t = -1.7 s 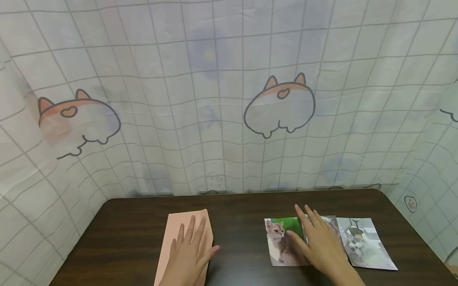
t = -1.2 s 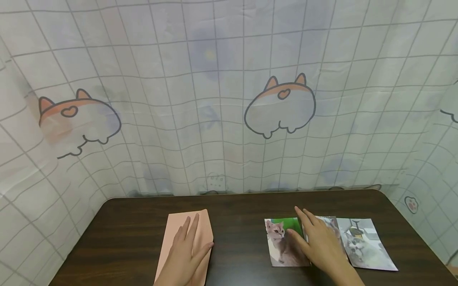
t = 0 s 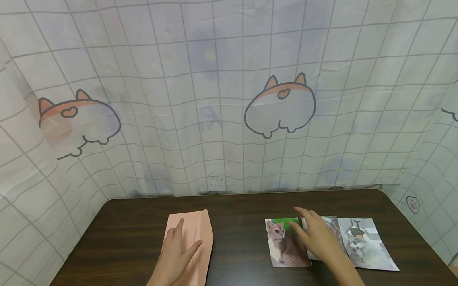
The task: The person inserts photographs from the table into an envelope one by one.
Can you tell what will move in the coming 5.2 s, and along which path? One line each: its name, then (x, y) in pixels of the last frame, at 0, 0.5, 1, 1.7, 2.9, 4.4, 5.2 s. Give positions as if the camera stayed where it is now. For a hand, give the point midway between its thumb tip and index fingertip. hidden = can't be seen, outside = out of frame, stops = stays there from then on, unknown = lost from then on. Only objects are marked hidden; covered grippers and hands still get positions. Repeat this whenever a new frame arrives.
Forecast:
pink envelope: (187, 245) (187, 245) (187, 245) (187, 245) (189, 245) (192, 239) (192, 236)
left hand: (192, 226) (191, 229) (186, 231) (184, 235) (181, 245) (184, 237) (184, 234)

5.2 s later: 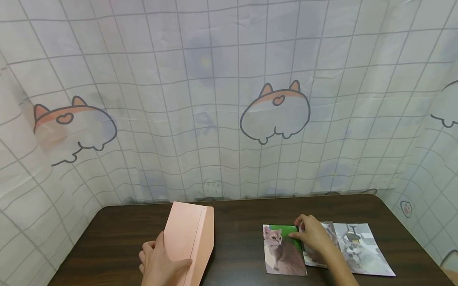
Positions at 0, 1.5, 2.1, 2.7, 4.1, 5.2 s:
pink envelope: (188, 243) (190, 242) (195, 239) (198, 236) (204, 235) (207, 235)
cat photo with green background: (283, 249) (283, 249) (282, 248) (280, 247) (274, 244) (269, 242)
left hand: (180, 241) (182, 238) (187, 235) (189, 232) (195, 229) (197, 228)
right hand: (288, 227) (288, 225) (288, 222) (287, 218) (282, 214) (280, 212)

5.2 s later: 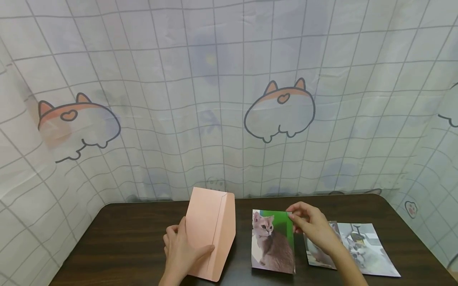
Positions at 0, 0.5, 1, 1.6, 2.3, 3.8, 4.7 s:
pink envelope: (210, 234) (213, 233) (214, 233) (217, 232) (223, 232) (230, 232) (232, 232)
cat photo with green background: (273, 241) (271, 242) (269, 242) (266, 243) (261, 244) (255, 246) (254, 246)
left hand: (200, 226) (202, 226) (203, 226) (207, 225) (213, 226) (220, 228) (222, 229)
right hand: (284, 211) (282, 211) (281, 211) (280, 211) (276, 213) (271, 215) (269, 215)

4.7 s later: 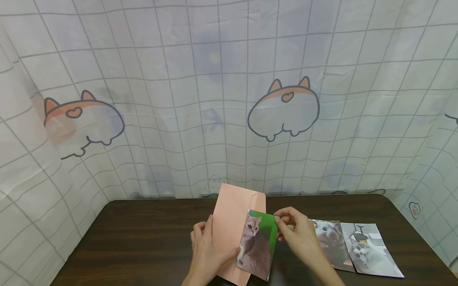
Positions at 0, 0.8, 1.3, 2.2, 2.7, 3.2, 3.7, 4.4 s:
pink envelope: (235, 230) (237, 230) (240, 230) (246, 226) stops
cat photo with green background: (256, 244) (256, 242) (257, 239) (264, 231) (265, 229) (264, 229) (260, 228) (260, 228)
left hand: (225, 227) (227, 227) (230, 229) (234, 230) (233, 230) stops
right hand: (272, 214) (272, 212) (272, 213) (281, 206) (283, 205) (280, 204) (271, 209) (268, 212)

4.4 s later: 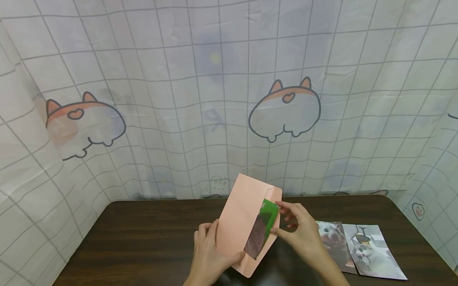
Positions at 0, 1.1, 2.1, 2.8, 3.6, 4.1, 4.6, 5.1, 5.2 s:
right hand: (270, 213) (271, 212) (268, 214) (268, 214) (267, 223) (267, 226) stops

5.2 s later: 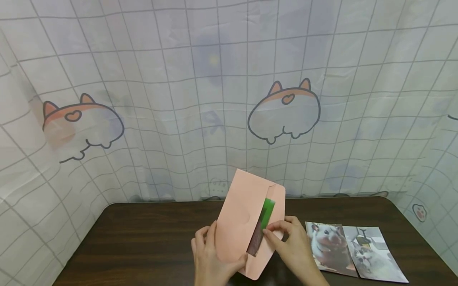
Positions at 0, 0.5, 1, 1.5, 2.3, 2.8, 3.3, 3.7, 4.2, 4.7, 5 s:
right hand: (263, 228) (262, 226) (258, 234) (258, 234) (259, 232) (261, 228) (283, 203) (298, 198) (309, 201) (319, 204) (322, 208)

